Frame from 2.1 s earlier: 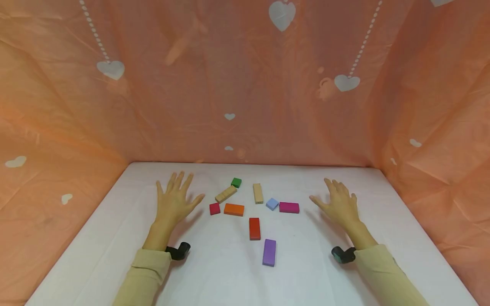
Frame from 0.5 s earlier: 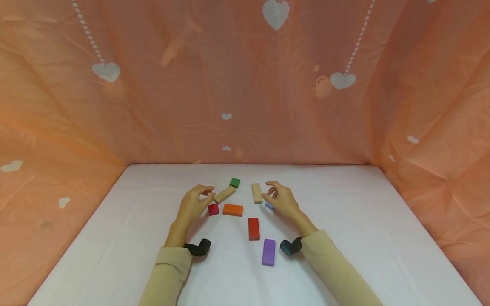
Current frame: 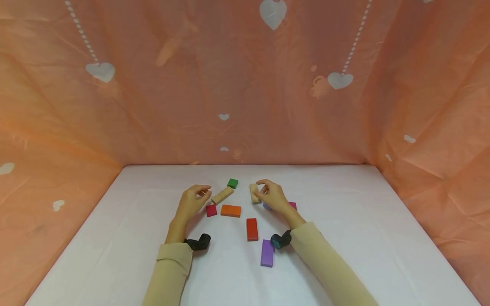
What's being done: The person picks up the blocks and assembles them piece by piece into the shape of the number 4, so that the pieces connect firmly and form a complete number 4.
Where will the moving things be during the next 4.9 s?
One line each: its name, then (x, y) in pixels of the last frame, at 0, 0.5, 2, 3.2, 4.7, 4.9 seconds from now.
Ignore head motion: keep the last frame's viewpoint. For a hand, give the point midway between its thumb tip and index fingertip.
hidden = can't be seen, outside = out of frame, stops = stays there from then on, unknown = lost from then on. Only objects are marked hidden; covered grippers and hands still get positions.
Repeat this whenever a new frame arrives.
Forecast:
left hand: (208, 191) (209, 195) (213, 200) (225, 204) (218, 206) (216, 207)
right hand: (252, 188) (240, 187) (233, 184) (234, 189) (235, 190) (236, 193)

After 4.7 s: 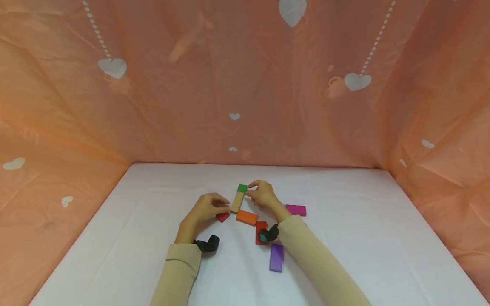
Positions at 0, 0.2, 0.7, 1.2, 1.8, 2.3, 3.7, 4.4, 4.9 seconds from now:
left hand: (227, 207) (224, 208) (222, 209) (221, 211) (219, 213) (220, 214) stops
right hand: (244, 191) (245, 194) (246, 209) (251, 217) stops

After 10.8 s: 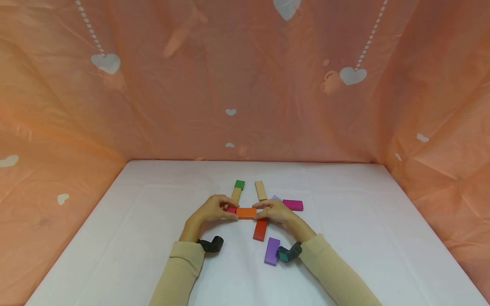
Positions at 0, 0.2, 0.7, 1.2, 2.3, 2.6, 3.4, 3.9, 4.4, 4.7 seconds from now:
small light blue block: (276, 198) (276, 198) (276, 198) (275, 201) (275, 202) (274, 203) (270, 206) (267, 208) (265, 209) (263, 210)
right hand: (250, 212) (253, 211) (267, 203) (273, 201) (274, 204) (273, 205) (269, 207) (266, 209) (264, 210) (262, 212)

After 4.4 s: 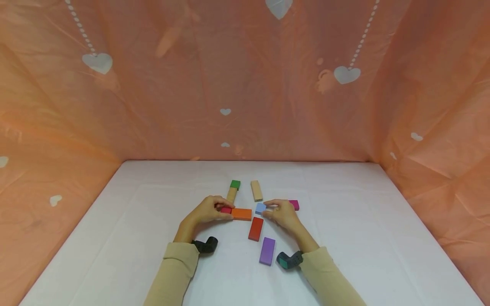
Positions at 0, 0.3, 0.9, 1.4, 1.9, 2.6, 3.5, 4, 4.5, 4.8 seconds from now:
right hand: (260, 210) (258, 211) (257, 212) (256, 214) (255, 216) (255, 216) (261, 212) (270, 207) (279, 204) (286, 201)

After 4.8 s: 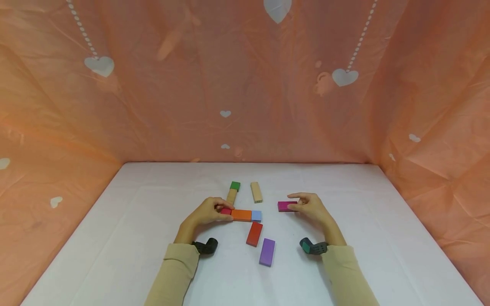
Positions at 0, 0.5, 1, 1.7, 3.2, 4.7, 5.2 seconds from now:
right hand: (285, 202) (288, 204) (289, 205) (289, 206) (287, 209) (285, 211) (283, 212)

